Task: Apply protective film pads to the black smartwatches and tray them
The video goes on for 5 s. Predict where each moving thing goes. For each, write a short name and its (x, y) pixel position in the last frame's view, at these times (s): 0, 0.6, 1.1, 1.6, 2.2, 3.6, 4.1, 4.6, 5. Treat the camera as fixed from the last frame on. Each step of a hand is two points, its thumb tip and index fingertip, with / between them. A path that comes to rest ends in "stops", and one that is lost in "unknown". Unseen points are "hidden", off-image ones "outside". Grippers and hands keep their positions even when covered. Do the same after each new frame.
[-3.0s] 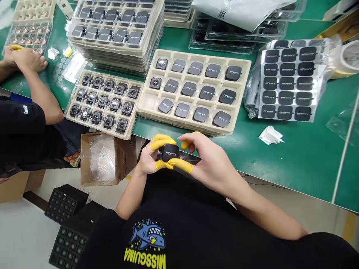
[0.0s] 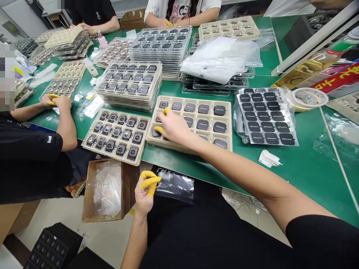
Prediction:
black smartwatch: (162, 116) (161, 114) (182, 172) (176, 179) (187, 183) (170, 176) (174, 175) (178, 174) (181, 173)
clear plastic backing sheet: (175, 186) (173, 182) (172, 185) (174, 185) (177, 185) (185, 181) (187, 182) (190, 183) (193, 183)
left hand: (156, 181)/(160, 180) (155, 179)/(162, 181) (175, 184)/(176, 170) (183, 184)/(179, 172) (193, 199)/(187, 174) (178, 185)/(167, 166) unknown
right hand: (157, 127)/(157, 122) (161, 120)/(158, 110) (172, 178)/(174, 170) (184, 176)/(177, 173) (187, 178)/(190, 180) (335, 147)/(347, 149) outside outside (273, 154)/(272, 148)

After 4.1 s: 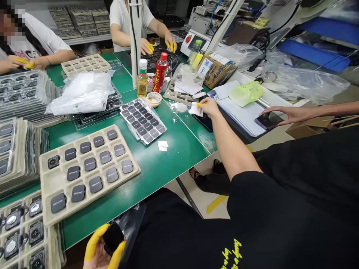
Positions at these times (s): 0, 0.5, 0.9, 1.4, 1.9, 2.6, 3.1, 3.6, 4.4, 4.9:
black smartwatch: (111, 240) (114, 234) (117, 229) (125, 225) (127, 234) (124, 233) (121, 231) (116, 232) (114, 235) (113, 239)
small white wiping cloth: (163, 146) (163, 146) (164, 147) (127, 221) (128, 246) (117, 226) (125, 241) (122, 208) (118, 213) (118, 226)
right hand: (192, 100)/(196, 97) (179, 102)/(184, 98) (165, 146)/(163, 142) (139, 215)/(128, 224) (137, 246)/(130, 252) (128, 227)/(121, 232) (133, 233)/(122, 245) (129, 210)/(120, 217) (124, 210)/(120, 217) (126, 221)/(115, 231)

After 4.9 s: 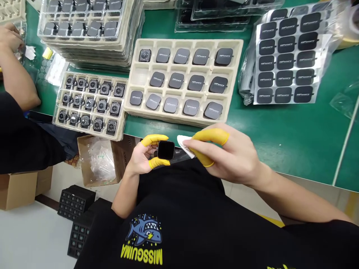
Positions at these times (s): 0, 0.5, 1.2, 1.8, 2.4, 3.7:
small white wiping cloth: (186, 145) (174, 158) (189, 141) (170, 149) (176, 151) (171, 148)
right hand: (192, 147)/(181, 146) (181, 168)/(172, 167) (200, 141)/(185, 139) (176, 161)/(167, 158) (184, 156)/(173, 154) (177, 152)/(165, 153)

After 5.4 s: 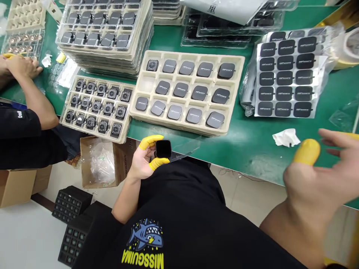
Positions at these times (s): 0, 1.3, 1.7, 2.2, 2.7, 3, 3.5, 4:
black smartwatch: (163, 149) (161, 161) (162, 165) (160, 167) (156, 161) (154, 160) (147, 158) (156, 162)
clear plastic backing sheet: (183, 149) (171, 150) (172, 158) (180, 186) (173, 160) stops
black protective film pad: hidden (168, 145) (168, 151) (169, 156) (171, 152) (172, 152) (170, 159) (171, 157)
left hand: (168, 164)/(161, 138) (172, 175)/(162, 152) (167, 181)/(159, 155) (162, 187)/(156, 157) (163, 176)/(156, 153) (156, 175)/(155, 151) (148, 171)/(149, 148) (159, 179)/(156, 152)

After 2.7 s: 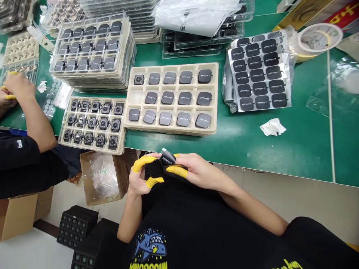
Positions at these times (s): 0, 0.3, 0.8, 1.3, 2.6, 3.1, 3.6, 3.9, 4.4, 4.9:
black smartwatch: (155, 169) (153, 168) (146, 166) (155, 169) (158, 171) (159, 171) (167, 173) (169, 174) (168, 170) (160, 166)
clear plastic backing sheet: (171, 166) (171, 166) (169, 169) (171, 168) (175, 173) (180, 185) (184, 184) (189, 185) (189, 182) (181, 175)
black protective film pad: (168, 158) (168, 158) (168, 165) (169, 163) (168, 161) (164, 160) (169, 157) (172, 156) (171, 146) (169, 150)
left hand: (164, 182)/(154, 160) (157, 183)/(152, 159) (148, 179)/(146, 157) (160, 186)/(154, 160) (168, 186)/(155, 162) (167, 186)/(157, 162) (174, 190)/(166, 163) (175, 193)/(168, 163) (178, 186)/(165, 159) (163, 178)/(156, 156)
right hand: (169, 170)/(171, 176) (171, 172)/(169, 177) (171, 174)/(181, 178) (170, 172)/(177, 177) (168, 166)/(165, 171) (168, 170)/(167, 171) (177, 157)/(178, 162) (181, 149)/(181, 155) (177, 139)/(177, 143) (176, 144)/(170, 147)

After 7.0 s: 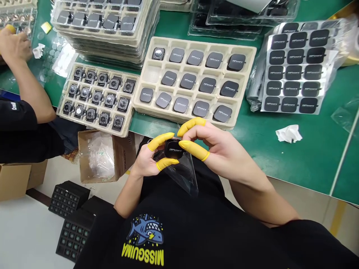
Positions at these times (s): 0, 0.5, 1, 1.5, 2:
clear plastic backing sheet: (184, 174) (184, 174) (183, 174) (174, 180) (169, 188)
left hand: (177, 169)/(172, 136) (175, 167)/(172, 135) (174, 165)/(171, 135) (175, 167)/(172, 140) (175, 159)/(171, 138)
right hand: (180, 143)/(185, 149) (179, 142)/(183, 148) (179, 142)/(181, 147) (168, 157)/(175, 145) (167, 134)/(180, 147)

